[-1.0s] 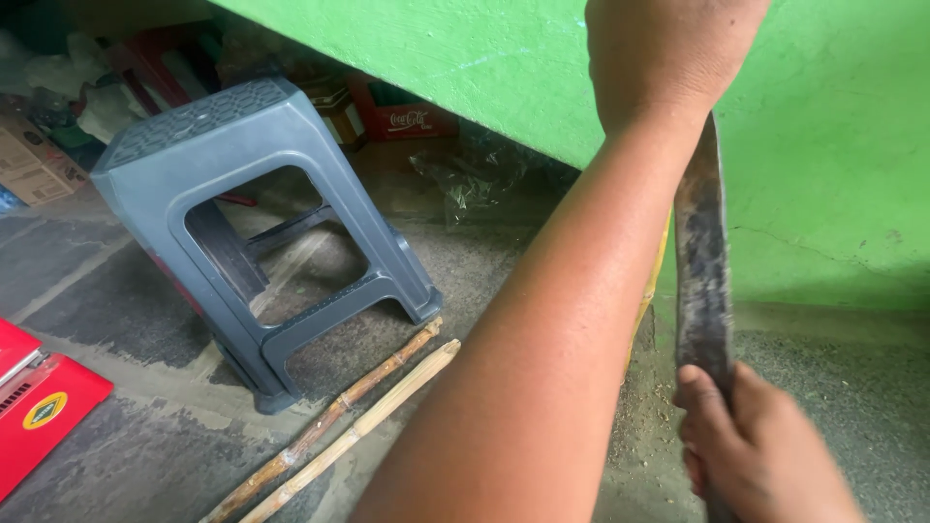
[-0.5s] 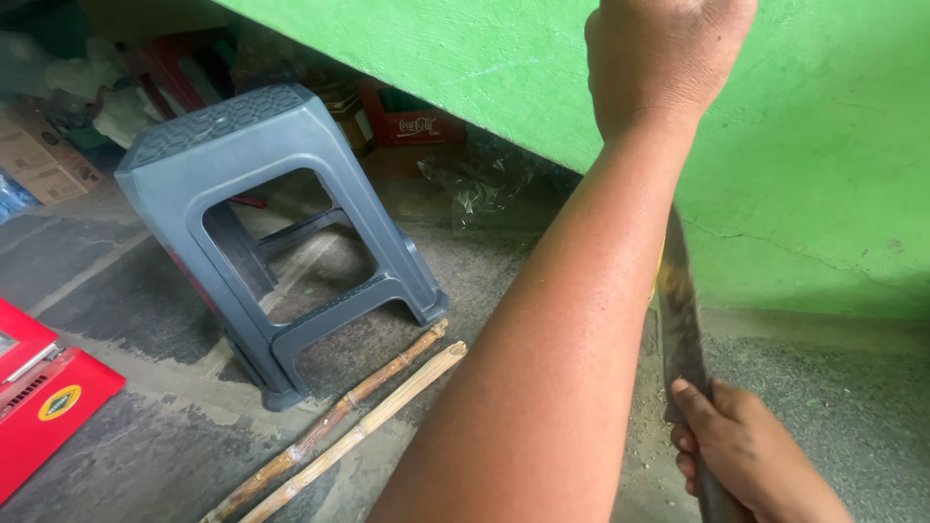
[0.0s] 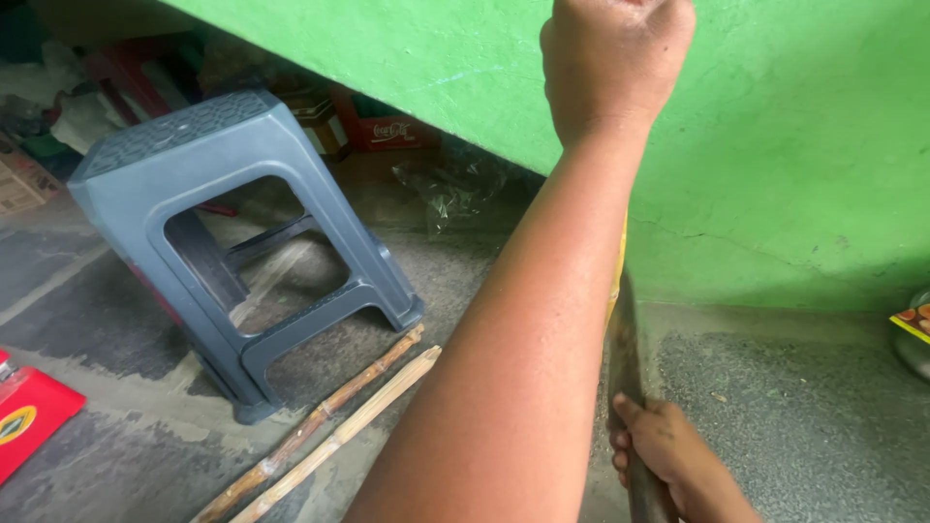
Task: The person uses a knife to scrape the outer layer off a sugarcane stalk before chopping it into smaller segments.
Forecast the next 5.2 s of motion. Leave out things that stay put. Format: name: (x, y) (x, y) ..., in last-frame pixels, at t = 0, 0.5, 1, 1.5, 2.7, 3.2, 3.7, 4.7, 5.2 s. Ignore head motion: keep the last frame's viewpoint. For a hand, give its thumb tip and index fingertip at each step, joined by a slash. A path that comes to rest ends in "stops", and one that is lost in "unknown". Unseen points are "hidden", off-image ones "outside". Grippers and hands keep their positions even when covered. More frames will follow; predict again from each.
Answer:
long curved metal knife: (629, 392) (606, 396) (602, 413) (628, 386) (621, 413) (617, 388) (587, 442) (582, 417) (564, 391)
thick yellow sugarcane stalk: (623, 240) (606, 226) (570, 206) (578, 199) (544, 206) (485, 195) (461, 267) (440, 315) (421, 320)
left hand: outside/(658, 16) outside/(625, 27) outside/(573, 31) outside/(618, 35) (560, 3)/(552, 76) (550, 215)/(537, 231) (490, 261)/(487, 282) (476, 291)/(463, 322) (460, 294)/(455, 321)
right hand: (618, 400)/(623, 425) (594, 398)/(583, 418) (591, 411)/(584, 433) (616, 400)/(622, 428) (615, 425)/(625, 455) (609, 407)/(620, 439) (590, 429)/(607, 484) (569, 407)/(589, 452) (563, 415)/(590, 450)

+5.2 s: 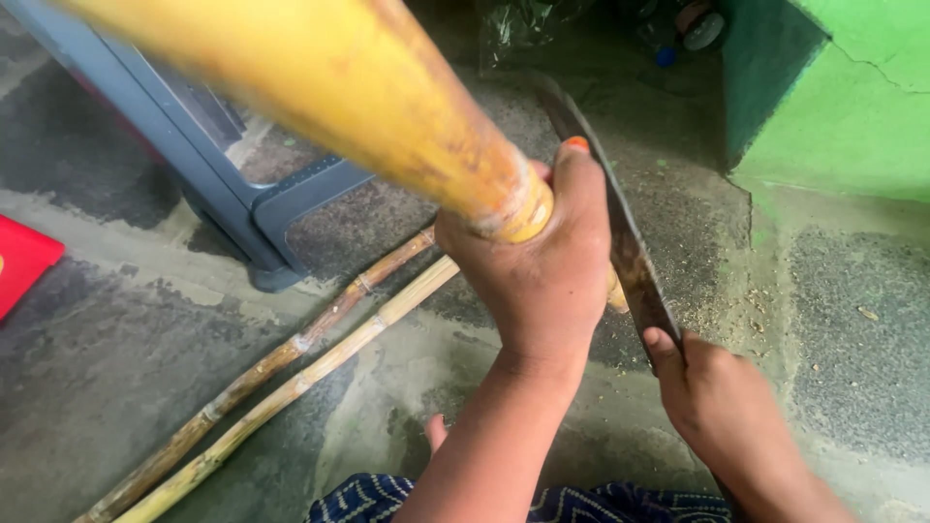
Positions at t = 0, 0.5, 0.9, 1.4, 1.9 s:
long curved metal knife: (650, 305) (650, 321) (655, 318) (660, 324) (669, 334)
thick yellow sugarcane stalk: (501, 196) (490, 222) (492, 226) (509, 221) (473, 214)
left hand: (574, 151)/(565, 199) (567, 173)/(561, 213) (571, 166)/(524, 192) (578, 176)/(564, 221) (548, 174)/(524, 197)

